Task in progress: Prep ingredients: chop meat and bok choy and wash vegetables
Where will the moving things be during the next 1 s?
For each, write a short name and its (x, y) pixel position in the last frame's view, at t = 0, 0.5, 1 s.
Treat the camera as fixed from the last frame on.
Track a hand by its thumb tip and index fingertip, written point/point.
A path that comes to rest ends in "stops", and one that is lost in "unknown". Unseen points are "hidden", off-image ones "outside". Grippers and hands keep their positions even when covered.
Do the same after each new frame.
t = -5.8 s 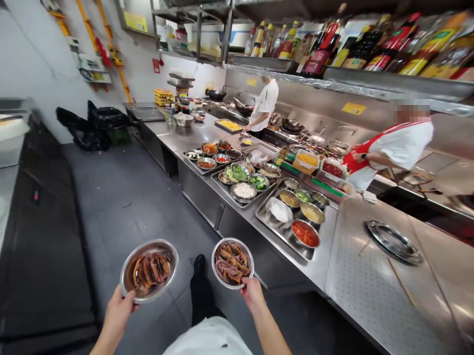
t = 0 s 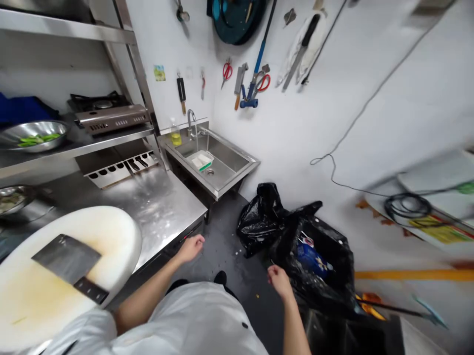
left hand: (199, 243)/(203, 243) (197, 195)/(198, 195) (204, 166)/(204, 166)
right hand: (265, 268)/(267, 273) (236, 179)/(236, 180) (215, 169)/(217, 169)

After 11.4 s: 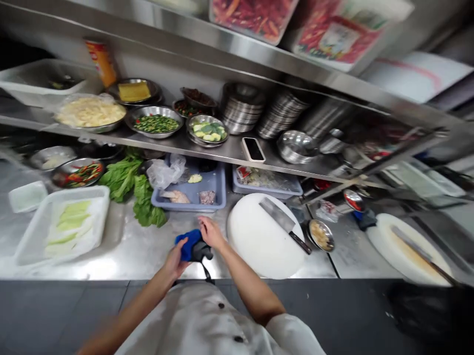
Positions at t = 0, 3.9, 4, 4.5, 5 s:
blue cloth: (190, 244) (200, 231) stops
empty steel bowl: hidden (171, 251) (169, 250) (163, 240) (163, 240)
bunch of leafy greens: (133, 187) (133, 187) (133, 187) (138, 188) (127, 218)
left hand: (189, 239)/(190, 238) (107, 192)/(111, 192) (112, 185)/(117, 185) unknown
right hand: (202, 226)/(199, 223) (170, 280)/(156, 275) (165, 278)/(145, 275) (133, 202)/(144, 185) (128, 213)/(146, 203)

